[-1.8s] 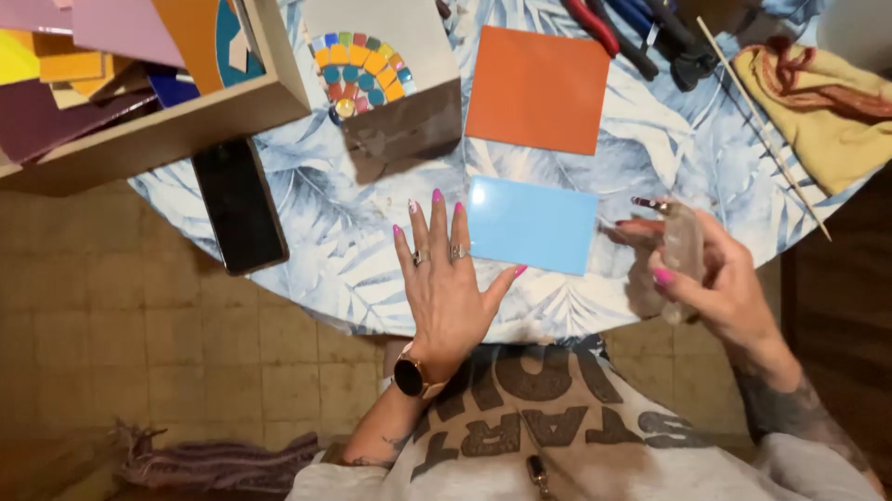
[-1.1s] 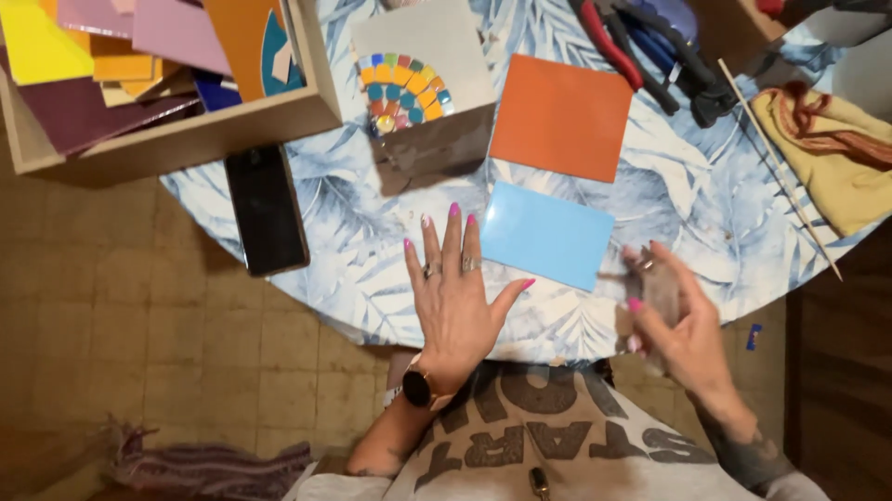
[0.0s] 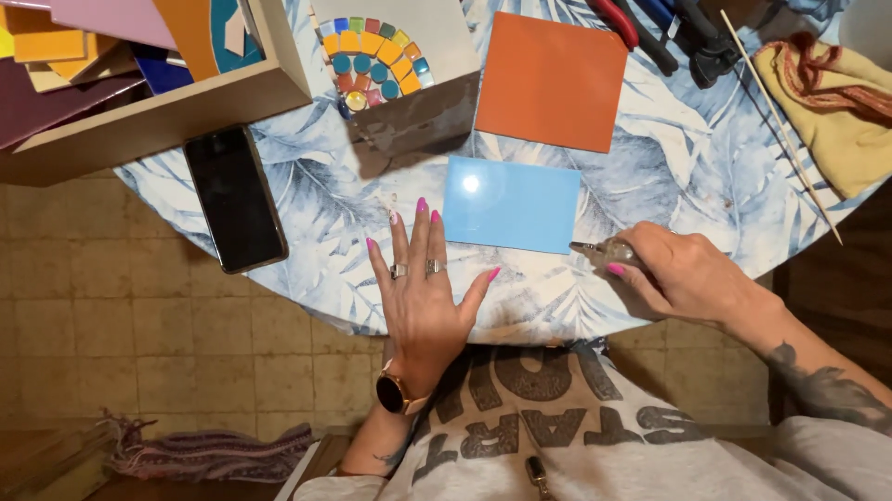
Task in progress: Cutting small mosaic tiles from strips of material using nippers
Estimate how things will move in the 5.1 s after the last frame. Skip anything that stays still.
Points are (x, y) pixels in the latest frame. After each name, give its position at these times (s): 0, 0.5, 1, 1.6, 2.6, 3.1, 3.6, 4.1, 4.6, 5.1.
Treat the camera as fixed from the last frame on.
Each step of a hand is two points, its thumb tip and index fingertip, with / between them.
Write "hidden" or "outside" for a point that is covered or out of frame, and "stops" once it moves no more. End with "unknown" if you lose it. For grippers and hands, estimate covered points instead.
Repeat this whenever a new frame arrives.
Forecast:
clear-handled glass cutter: (617, 253) (612, 255) (610, 254) (606, 254) (597, 256) (594, 254) (588, 251) (579, 251) (569, 248) (562, 246)
left hand: (497, 271)/(435, 211) (498, 269)/(435, 213) (477, 288)/(438, 216) stops
right hand: (618, 268)/(625, 248) (614, 269)/(623, 249) (613, 269)/(625, 253) (609, 269)/(629, 257) (606, 271)/(626, 258) (605, 269)/(622, 257) (592, 269)/(617, 255) (579, 269)/(606, 254) (571, 264)/(592, 254) (562, 265)/(588, 252)

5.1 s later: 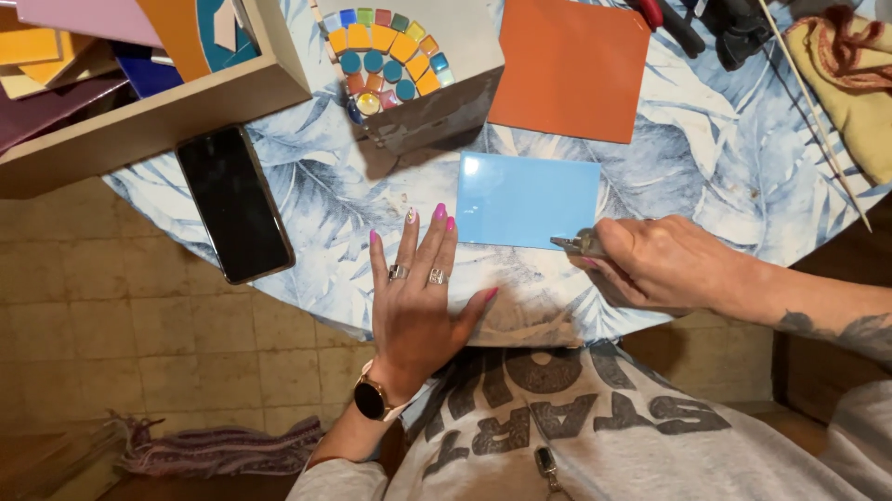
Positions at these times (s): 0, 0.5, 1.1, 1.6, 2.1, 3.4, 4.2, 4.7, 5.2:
clear-handled glass cutter: (588, 244) (581, 243) (572, 242) (562, 240) (546, 239) (515, 236) (646, 221) (577, 233) (693, 226)
left hand: (499, 287)/(454, 223) (498, 288)/(439, 223) (490, 291)/(447, 228) (485, 291)/(445, 226) (479, 293)/(438, 228) (478, 295)/(433, 230) (487, 297)/(449, 230) (494, 295)/(454, 230) (506, 296)/(462, 229)
right hand: (589, 264)/(617, 250) (583, 265)/(609, 249) (577, 261)/(593, 247) (563, 261)/(584, 249) (540, 263)/(570, 249) (511, 259)/(525, 239) (656, 220)/(646, 190) (583, 263)/(601, 229) (751, 232)/(743, 215)

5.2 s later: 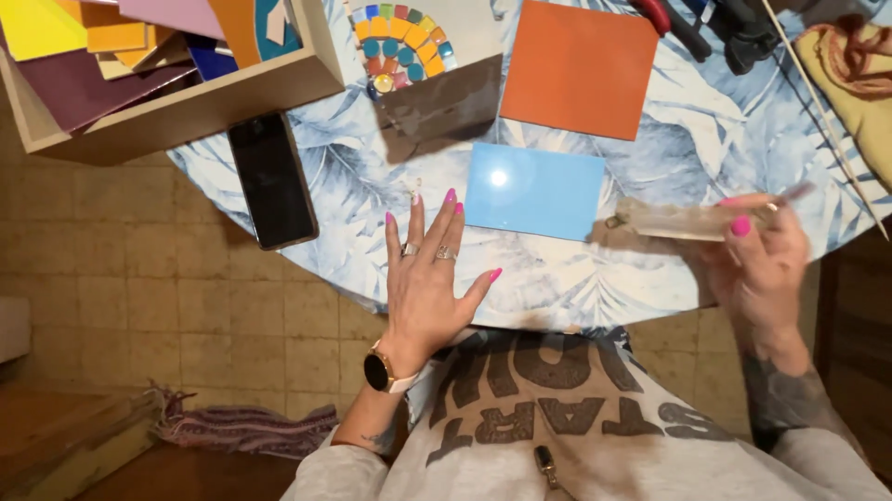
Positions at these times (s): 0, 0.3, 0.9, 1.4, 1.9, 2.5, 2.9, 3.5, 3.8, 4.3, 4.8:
clear-handled glass cutter: (690, 223) (606, 243) (728, 166) (752, 145) stops
light blue rectangular tile: (534, 191) (534, 191) (565, 185) (583, 210) (590, 196) (558, 205) (520, 212) (493, 223) (494, 224) (511, 225) (510, 224)
black-handled pliers: (693, 25) (693, 25) (693, 25) (693, 25) outside (766, 98) (744, 177) (677, 269) (667, 275) (650, 276) (642, 274)
left hand: (498, 270)/(461, 207) (516, 256)/(469, 207) (558, 242)/(523, 192) (608, 243)/(559, 211) (619, 213)/(572, 182) (572, 213)/(557, 128) (492, 227)/(498, 145) (417, 253)/(432, 181) (426, 257)/(434, 183) (450, 257)/(457, 184) (449, 251)/(456, 180)
right hand: (734, 221)/(729, 207) (658, 218)/(638, 212) (757, 96)/(741, 94) outside outside (789, 109)/(810, 85) (821, 276)/(782, 245) (721, 303)/(686, 301) (709, 311)/(664, 308) (691, 312)/(646, 302) (680, 306)/(642, 298)

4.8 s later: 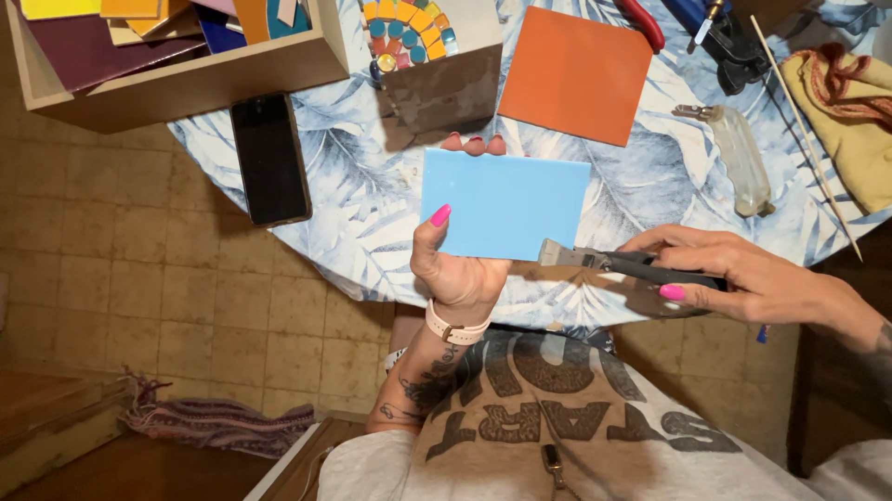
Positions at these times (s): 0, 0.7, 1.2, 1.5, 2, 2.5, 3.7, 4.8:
light blue rectangular tile: (505, 207) (507, 207) (509, 206) (508, 207) (549, 202) (549, 166) (200, 150) outside
black-handled pliers: (630, 264) (628, 264) (623, 264) (623, 264) (672, 248) (730, 266) (702, 181) (717, 184)
left hand: (443, 213)/(455, 146) (443, 207)/(458, 154) (440, 201)/(457, 148) (438, 199)/(455, 148) (497, 227)/(504, 204) (525, 186)/(524, 168) (165, 215)/(157, 186) outside
right hand: (665, 293)/(629, 286) (671, 286)/(647, 282) (656, 290)/(639, 291) (665, 287)/(633, 282) (714, 269)/(686, 226) (766, 291)/(718, 258) (702, 222)/(675, 189) (717, 220)/(687, 179)

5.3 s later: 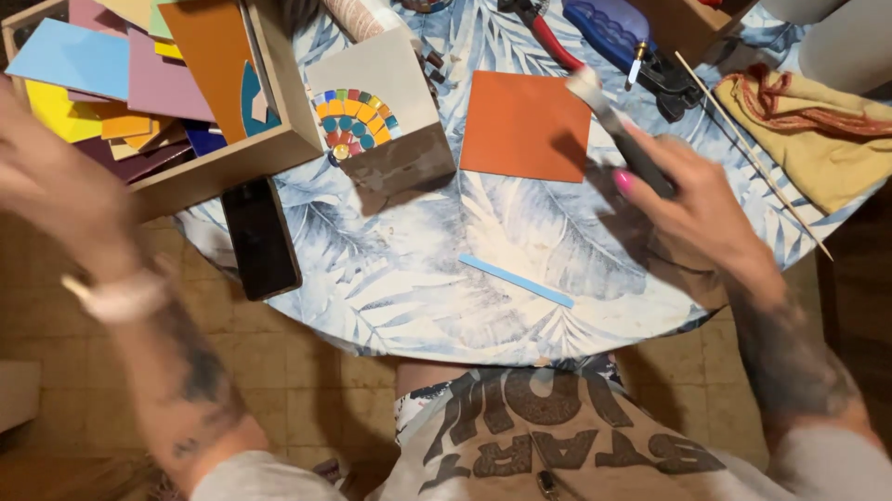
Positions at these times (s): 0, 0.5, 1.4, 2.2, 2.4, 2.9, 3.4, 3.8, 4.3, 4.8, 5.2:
thin light blue tile strip: (517, 281) (517, 281) (527, 290) (521, 282) (523, 288) (492, 246) (483, 273) (494, 276) (494, 284) (500, 285) (508, 283)
black-handled pliers: (624, 139) (494, 91) (514, 99) stops
red-handled tile nippers: (544, 31) (544, 31) (544, 31) (651, 156) (673, 183) (610, 280) (636, 237) (605, 239) (601, 243) stops
left hand: (40, 117)/outside (515, 292)/(517, 266) (515, 283)/(517, 281) (503, 282)/(525, 277) (498, 285)/(522, 281) (487, 254)/(487, 246) (496, 263)/(505, 255) (497, 262)/(511, 264) (503, 272)/(509, 282) (510, 272)/(510, 287) (512, 268)/(518, 281)
right hand: (621, 180)/(617, 137) (500, 122)/(518, 83) unknown

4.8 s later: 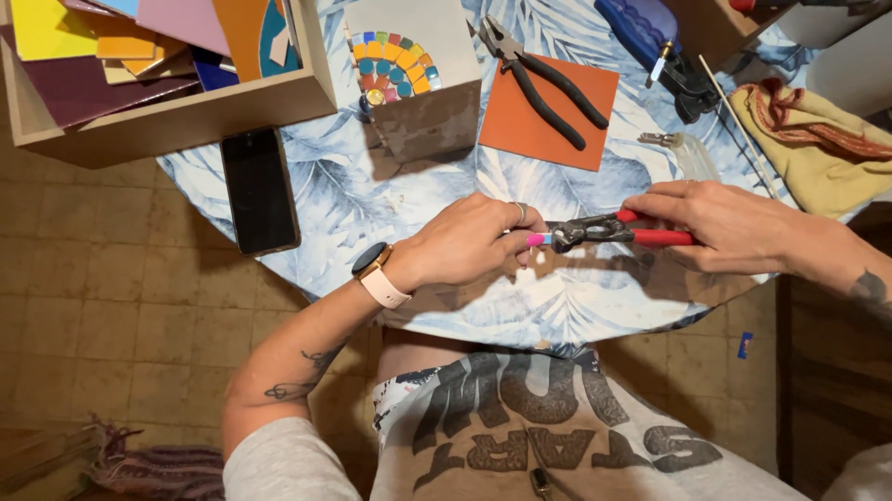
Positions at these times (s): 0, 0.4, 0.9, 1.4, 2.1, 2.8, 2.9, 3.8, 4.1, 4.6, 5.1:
thin light blue tile strip: (545, 238) (549, 238) (554, 238) (550, 236) (488, 240) (595, 305) (612, 302) (616, 258) (548, 269) (488, 249) (446, 252)
red-handled tile nippers: (619, 230) (620, 230) (625, 235) (622, 233) (656, 226) (665, 264) (689, 257) (686, 219) (623, 216) (617, 193) (547, 215)
left hand: (542, 236)/(537, 254) (543, 233)/(544, 248) (538, 229)/(542, 246) (541, 231)/(541, 243) (487, 237)/(463, 257) (542, 238)/(505, 174) (553, 244)/(522, 177) (611, 278)/(616, 266) (546, 280)/(547, 284) (503, 258)/(517, 216) (460, 245)/(462, 246)
right hand: (675, 247)/(625, 207) (688, 245)/(653, 234) (683, 247)/(658, 241) (680, 247)/(628, 211) (668, 254)/(647, 222) (590, 306)/(608, 277) (609, 305)/(625, 280) (611, 269)/(625, 241) (569, 259)/(577, 244) (548, 238)/(556, 220) (544, 252)/(575, 195)

